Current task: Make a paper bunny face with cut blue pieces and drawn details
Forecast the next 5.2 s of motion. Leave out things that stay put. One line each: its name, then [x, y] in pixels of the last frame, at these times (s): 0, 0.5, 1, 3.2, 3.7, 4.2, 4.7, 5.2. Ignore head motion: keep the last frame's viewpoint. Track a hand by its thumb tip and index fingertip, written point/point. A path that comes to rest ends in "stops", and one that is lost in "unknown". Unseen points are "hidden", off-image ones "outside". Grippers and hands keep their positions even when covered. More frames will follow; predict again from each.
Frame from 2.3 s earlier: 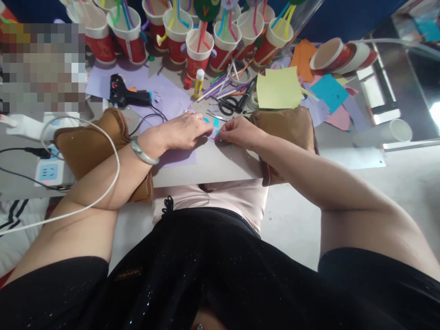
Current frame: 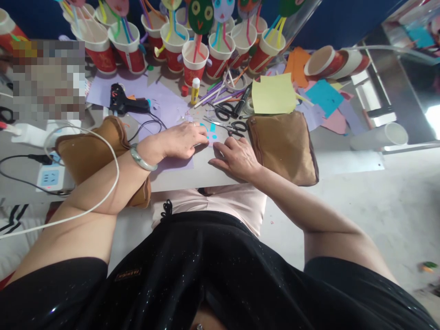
clear ballpoint pen with black ends: hidden hidden hidden hidden [275, 118] [250, 141] [241, 124] [240, 132]

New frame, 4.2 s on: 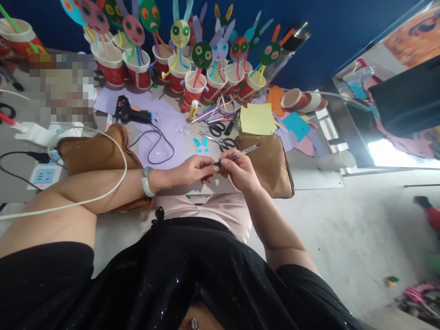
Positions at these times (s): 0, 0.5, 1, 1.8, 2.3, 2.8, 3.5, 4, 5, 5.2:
clear ballpoint pen with black ends: [238, 155] [231, 140] [230, 147] [229, 153] [228, 153] [228, 154] [228, 154] [226, 153] stops
left hand: [225, 169]/[215, 175] [206, 195]/[211, 168] stops
right hand: [226, 154]/[227, 156] [212, 143]/[211, 143] [214, 147]/[216, 148] [212, 151]/[215, 152] [211, 152]/[214, 153] [210, 153]/[213, 153] stops

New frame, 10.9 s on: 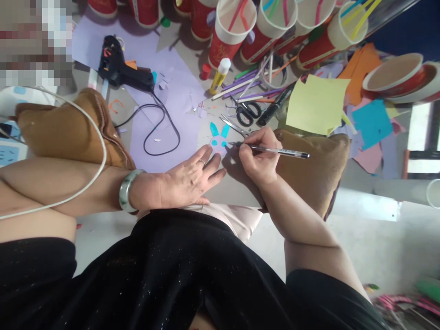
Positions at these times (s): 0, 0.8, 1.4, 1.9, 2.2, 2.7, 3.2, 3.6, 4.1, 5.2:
clear ballpoint pen with black ends: [268, 149] [260, 150] [259, 151] [260, 150] [260, 151] stops

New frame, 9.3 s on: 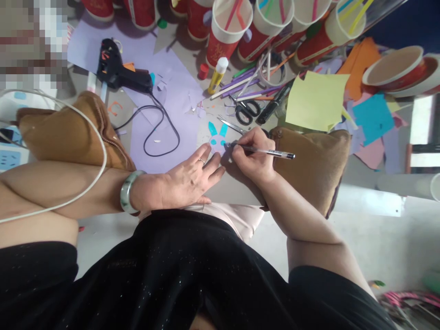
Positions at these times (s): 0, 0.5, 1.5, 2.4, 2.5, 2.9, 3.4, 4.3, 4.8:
clear ballpoint pen with black ends: [260, 150] [265, 148] [269, 147] [261, 150] stops

